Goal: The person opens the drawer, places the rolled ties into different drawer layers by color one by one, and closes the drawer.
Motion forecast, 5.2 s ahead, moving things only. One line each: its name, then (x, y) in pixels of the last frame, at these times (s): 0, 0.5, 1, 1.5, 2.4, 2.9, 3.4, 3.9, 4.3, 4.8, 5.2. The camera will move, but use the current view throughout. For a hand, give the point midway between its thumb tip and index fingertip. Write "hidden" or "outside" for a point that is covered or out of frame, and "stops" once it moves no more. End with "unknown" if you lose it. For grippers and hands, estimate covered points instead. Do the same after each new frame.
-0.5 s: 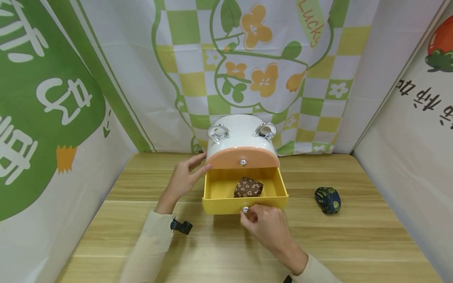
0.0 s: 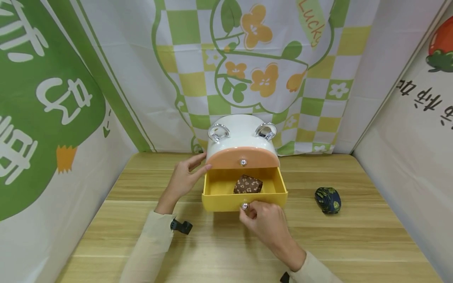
yellow drawer: (245, 194) (244, 191) (243, 189) (243, 186) (243, 182) (243, 179) stops
right hand: (240, 211) (238, 206) (237, 202) (238, 198) (239, 192) (240, 188) (240, 187) (240, 185) (240, 185) (240, 186) (239, 195)

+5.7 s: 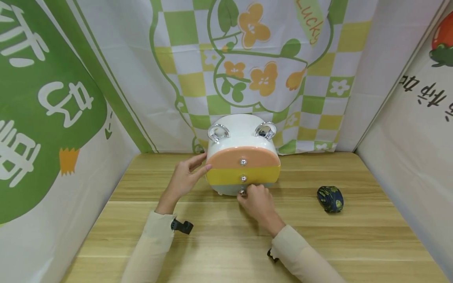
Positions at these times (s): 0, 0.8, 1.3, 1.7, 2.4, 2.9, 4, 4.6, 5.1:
pale green drawer: (241, 189) (241, 190) (241, 192) (243, 194) (244, 200) (245, 205) stops
right hand: (237, 197) (238, 197) (238, 201) (239, 205) (239, 217) (239, 225) (252, 236) (289, 222) (319, 198)

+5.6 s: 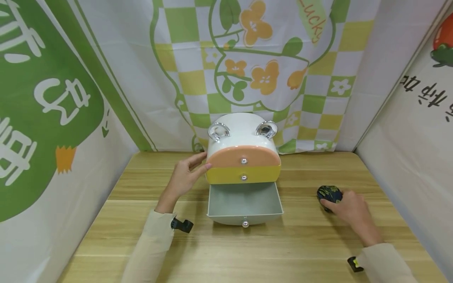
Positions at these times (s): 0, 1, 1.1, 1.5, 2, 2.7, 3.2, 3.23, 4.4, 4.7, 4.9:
rolled navy patterned tie: (329, 197) (326, 193) (323, 193) (311, 192) (295, 189) (264, 187) (248, 192) (247, 193) (241, 200) stops
right hand: (321, 198) (319, 194) (316, 194) (302, 191) (286, 191) (256, 189) (241, 194) (241, 194) (236, 203) (238, 203) (242, 201)

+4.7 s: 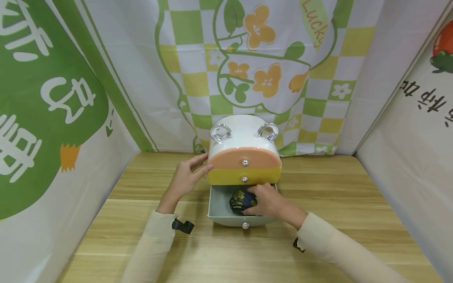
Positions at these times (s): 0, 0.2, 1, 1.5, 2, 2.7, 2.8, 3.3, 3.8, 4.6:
pale green drawer: (245, 211) (245, 211) (245, 211) (245, 211) (245, 211) (245, 210) (245, 210) (245, 207) (245, 204) (244, 197)
rolled navy patterned tie: (243, 202) (243, 202) (243, 202) (243, 202) (243, 202) (243, 202) (243, 202) (243, 199) (243, 196) (242, 190)
right hand: (239, 204) (242, 202) (246, 223) (243, 231) (241, 233) (240, 228) (240, 227) (239, 224) (238, 219) (237, 207)

